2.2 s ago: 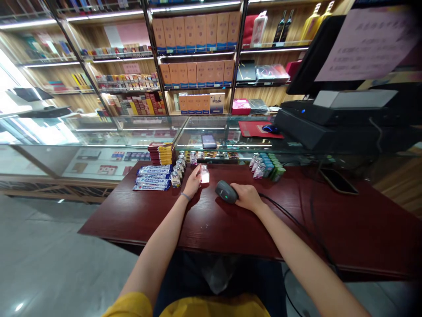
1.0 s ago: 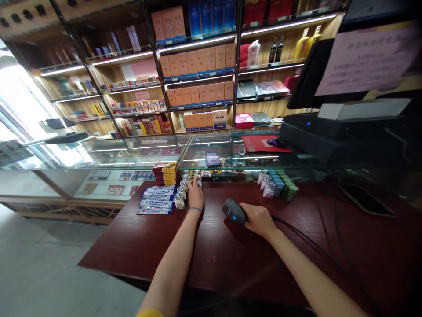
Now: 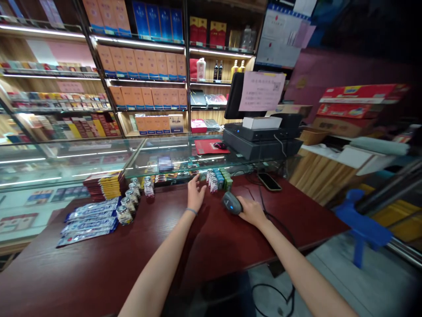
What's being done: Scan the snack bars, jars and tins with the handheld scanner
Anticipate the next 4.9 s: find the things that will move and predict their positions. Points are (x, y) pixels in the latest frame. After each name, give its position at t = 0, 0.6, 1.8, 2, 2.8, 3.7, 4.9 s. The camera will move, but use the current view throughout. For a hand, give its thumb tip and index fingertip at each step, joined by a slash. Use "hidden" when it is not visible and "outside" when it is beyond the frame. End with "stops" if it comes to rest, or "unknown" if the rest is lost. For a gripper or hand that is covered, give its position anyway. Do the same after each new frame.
gray handheld barcode scanner: (233, 203) (239, 204) (188, 216) (189, 215) (187, 220) (187, 219) (195, 210)
small white and pink jar: (214, 186) (212, 183) (164, 210) (165, 209) (160, 202) (147, 198) hidden
left hand: (204, 187)/(199, 176) (216, 190)/(214, 181) (153, 201)/(155, 194) (162, 210)/(158, 196) (155, 203)/(156, 195) (150, 203)/(146, 194) (163, 195)/(156, 187)
right hand: (239, 208)/(236, 201) (246, 208)/(243, 202) (195, 218)/(190, 207) (196, 217)/(191, 207) (194, 220)/(189, 211) (194, 220)/(190, 211) (202, 212)/(198, 203)

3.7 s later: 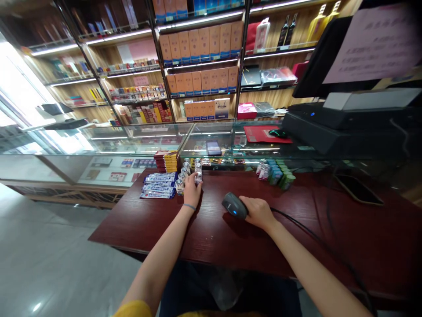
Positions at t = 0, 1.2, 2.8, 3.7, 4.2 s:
gray handheld barcode scanner: (235, 206) (244, 199) (271, 202) (228, 211) (231, 209)
small white and pink jar: (263, 173) (263, 173) (236, 174) (211, 179) (197, 181)
left hand: (200, 182)/(198, 174) (213, 178)/(208, 169) (238, 174)/(231, 164) unknown
right hand: (243, 209)/(239, 199) (252, 204)/(249, 193) (281, 207)/(274, 194) (238, 214)/(232, 205) (238, 212)/(233, 202)

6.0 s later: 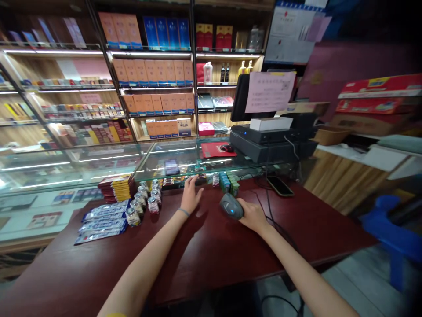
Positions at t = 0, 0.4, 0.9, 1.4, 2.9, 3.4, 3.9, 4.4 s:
gray handheld barcode scanner: (232, 207) (245, 204) (241, 202) (213, 205) (194, 230) (194, 230) (198, 223) (228, 209)
small white and pink jar: (216, 180) (216, 179) (214, 183) (183, 201) (151, 213) stops
left hand: (201, 189)/(198, 175) (218, 186)/(216, 173) (216, 187)/(215, 178) (181, 201)/(177, 188) (156, 215)/(150, 208) (156, 216)/(151, 207) (158, 214)/(153, 205) (201, 201)/(199, 186)
right hand: (239, 212)/(236, 204) (252, 209)/(249, 201) (248, 207)/(245, 200) (218, 209)/(216, 201) (200, 230)/(196, 220) (200, 229)/(196, 220) (203, 225)/(199, 216) (234, 214)/(232, 206)

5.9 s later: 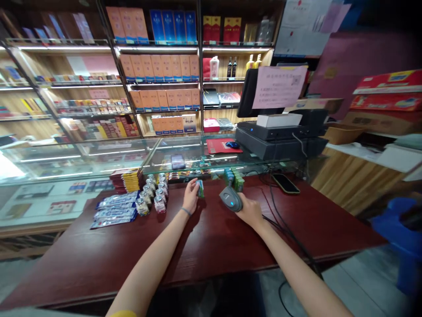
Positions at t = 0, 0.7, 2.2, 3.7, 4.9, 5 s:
gray handheld barcode scanner: (231, 199) (205, 219) (219, 208) (227, 199) (258, 196) (256, 196)
small blue tin: (200, 188) (183, 196) (178, 181) (176, 177) stops
left hand: (199, 184)/(197, 180) (180, 190)/(181, 185) (181, 182)/(176, 178) (191, 182)/(181, 173) (231, 183)/(230, 177) (230, 182)/(228, 177)
right hand: (237, 205)/(236, 197) (214, 221)/(209, 211) (226, 212)/(222, 202) (231, 204)/(231, 195) (260, 202)/(263, 196) (259, 201)/(261, 196)

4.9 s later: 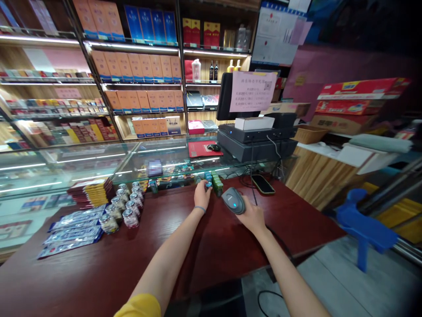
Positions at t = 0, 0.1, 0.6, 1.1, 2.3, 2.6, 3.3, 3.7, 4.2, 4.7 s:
gray handheld barcode scanner: (234, 201) (232, 201) (204, 204) (182, 229) (187, 226) (189, 223) (191, 222) (191, 222) (192, 221) (202, 208)
small blue tin: (208, 184) (206, 184) (171, 197) (155, 204) (151, 198) (151, 193) (151, 188) stops
left hand: (210, 188)/(209, 182) (209, 187)/(206, 182) (169, 192)/(168, 185) (153, 200)/(155, 194) (156, 200)/(151, 194) (155, 195)/(150, 191) (155, 189)/(149, 186) (155, 189)/(149, 185) (157, 188)/(145, 183) (160, 187)/(151, 180)
right hand: (237, 207)/(239, 200) (235, 206)/(237, 200) (208, 209)/(209, 200) (193, 232)/(186, 218) (195, 228)/(190, 217) (198, 225)/(193, 214) (199, 223)/(194, 212) (198, 223)/(193, 212) (200, 221)/(194, 211) (207, 212)/(205, 204)

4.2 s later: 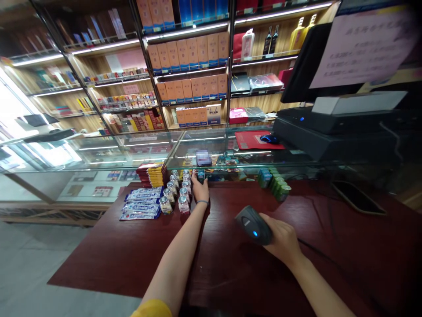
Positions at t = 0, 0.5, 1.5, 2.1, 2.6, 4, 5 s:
gray handheld barcode scanner: (255, 226) (267, 214) (305, 203) (265, 212) (244, 229) (253, 227) (258, 225)
small blue tin: (266, 179) (266, 179) (268, 181) (221, 189) (211, 194) (201, 187) (201, 181)
left hand: (206, 179)/(195, 171) (213, 179)/(204, 170) (270, 185)/(269, 178) (220, 186)/(216, 177) (209, 191)/(208, 183) (207, 189)/(200, 185) (207, 183)/(198, 179)
right hand: (265, 230)/(258, 216) (275, 220)/(272, 210) (305, 211)/(312, 206) (273, 218)/(272, 208) (253, 235)/(248, 221) (264, 232)/(258, 219) (268, 230)/(262, 216)

